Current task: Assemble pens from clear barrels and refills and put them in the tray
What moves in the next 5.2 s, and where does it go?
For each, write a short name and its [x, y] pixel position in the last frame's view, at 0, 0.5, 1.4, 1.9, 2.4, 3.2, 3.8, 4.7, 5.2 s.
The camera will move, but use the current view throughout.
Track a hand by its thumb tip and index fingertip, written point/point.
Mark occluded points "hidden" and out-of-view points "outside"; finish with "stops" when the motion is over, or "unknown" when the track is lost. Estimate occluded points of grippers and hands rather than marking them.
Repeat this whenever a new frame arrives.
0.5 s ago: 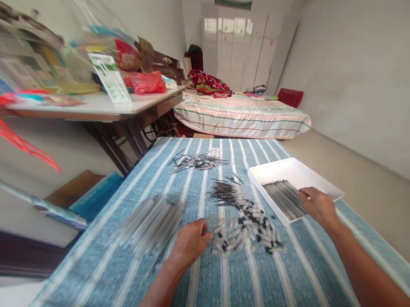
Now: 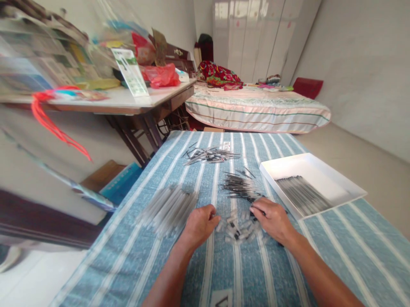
clear pen barrel with black end: hidden hidden [199, 214] [206, 217] [207, 227] [199, 223] [198, 224] [221, 218] [228, 219]
thin black pen refill: hidden hidden hidden hidden [235, 199] [230, 205] [236, 212] [229, 214] [233, 213]
left hand: [217, 217]/[215, 220] [190, 211]/[191, 215] [202, 214]/[204, 217] [213, 215]/[214, 217] [215, 208]/[214, 209] [206, 203]/[208, 194] [207, 204]/[208, 194] [228, 221]/[229, 213] [230, 223]/[232, 220]
right hand: [254, 208]/[252, 214] [240, 202]/[238, 203] [237, 200]/[231, 200] [234, 200]/[228, 203] [238, 199]/[234, 200] [225, 224]/[226, 229] [235, 222]/[235, 229] [228, 212]/[231, 218] [235, 205]/[239, 214]

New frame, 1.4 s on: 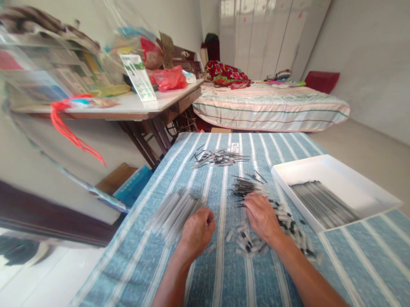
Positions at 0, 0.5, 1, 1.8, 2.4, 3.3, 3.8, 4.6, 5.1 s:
clear pen barrel with black end: [209, 222] [215, 226] [217, 238] [209, 233] [208, 235] [232, 228] [240, 229] [234, 228] [234, 224]
thin black pen refill: hidden hidden [246, 206] [241, 213] [248, 221] [241, 223] [245, 223] hidden hidden
left hand: [212, 222]/[213, 224] [223, 223]/[224, 226] [225, 218]/[224, 217] [216, 212]/[218, 201] [217, 213]/[218, 201] [240, 232]/[240, 223] [242, 234]/[244, 230] [237, 225]/[234, 219] [239, 229]/[237, 224]
right hand: [248, 207]/[242, 207] [246, 209]/[239, 211] [249, 206]/[245, 206] [236, 233]/[237, 238] [247, 232]/[247, 239] [239, 221]/[242, 228] [248, 214]/[251, 224] [253, 229]/[250, 234] [246, 234]/[248, 238]

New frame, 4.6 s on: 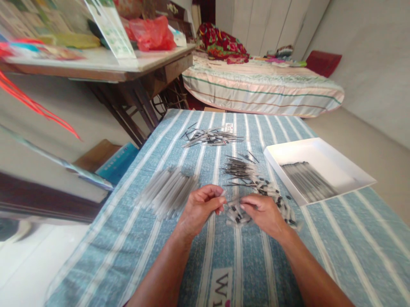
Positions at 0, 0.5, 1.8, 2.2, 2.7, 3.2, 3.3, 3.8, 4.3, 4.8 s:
clear pen barrel with black end: [223, 203] [223, 200] [231, 206] [232, 208] [232, 209] [232, 209] [232, 209] [231, 207] [233, 209] [233, 211]
left hand: [227, 199]/[224, 194] [229, 203]/[227, 199] [233, 213]/[233, 210] [233, 214]/[233, 212] [233, 216]/[234, 215] [234, 217]/[233, 217] [234, 217]/[233, 215] [233, 216]/[232, 214] [234, 218]/[234, 216] [234, 220]/[234, 218]
right hand: [242, 204]/[239, 208] [234, 209]/[236, 212] [239, 202]/[236, 209] [238, 205]/[238, 214] [237, 206]/[239, 217] [235, 207]/[246, 222] [235, 208]/[242, 218] [234, 205]/[240, 214] [235, 205]/[242, 216] [236, 206]/[246, 220]

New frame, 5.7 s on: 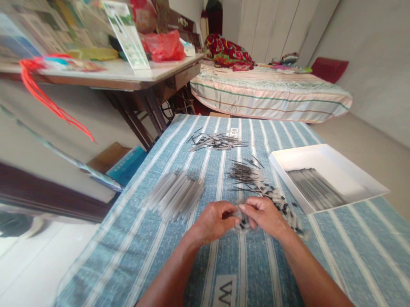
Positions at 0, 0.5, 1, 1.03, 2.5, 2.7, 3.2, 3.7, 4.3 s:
clear pen barrel with black end: [237, 211] [237, 207] [234, 208] [234, 208] [215, 196] [216, 196] [219, 197] [222, 199] [223, 200]
left hand: [236, 219]/[236, 224] [232, 217]/[233, 221] [233, 215]/[233, 218] [234, 215]/[234, 218] [216, 190]/[212, 190] [215, 190]/[212, 190] [214, 190]/[210, 190] [218, 192]/[215, 192] [221, 191]/[218, 198]
right hand: [240, 206]/[252, 219] [243, 201]/[253, 215] [237, 208]/[238, 209] [236, 210]/[237, 211] [240, 212]/[241, 208] [243, 210]/[245, 208] [241, 213]/[246, 212] [239, 214]/[242, 213] [236, 213]/[237, 215]

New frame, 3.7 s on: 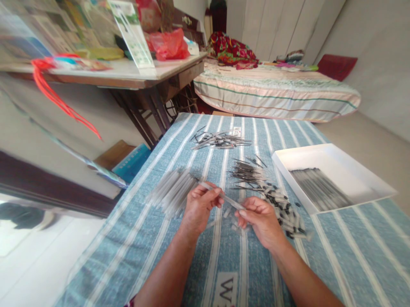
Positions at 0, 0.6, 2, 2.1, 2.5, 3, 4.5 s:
clear pen barrel with black end: [224, 197] [225, 198] [286, 189] [314, 188] [328, 185] hidden hidden
left hand: [220, 190]/[217, 190] [223, 189]/[220, 195] [237, 193]/[234, 191] [238, 193]/[234, 192] [234, 192]/[230, 190] [213, 187]/[211, 187] [251, 214]/[253, 205]
right hand: [240, 212]/[243, 211] [238, 211]/[239, 213] [286, 189]/[282, 192] [310, 186]/[306, 188] [332, 189]/[329, 192] [335, 194]/[334, 194] [266, 232]/[271, 206]

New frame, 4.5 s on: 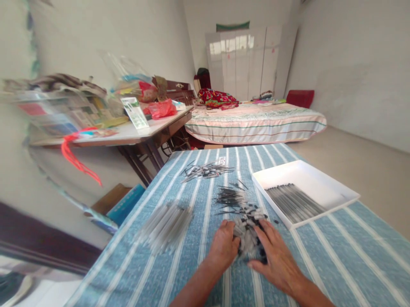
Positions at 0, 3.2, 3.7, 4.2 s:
pile of clear and black pen caps: [247, 235] [247, 215] stops
pile of clear pen barrels: [165, 227] hidden hidden [171, 221]
right hand: [254, 259]/[253, 228] [234, 232]/[242, 217] [234, 233]/[242, 217] [235, 234]/[239, 219]

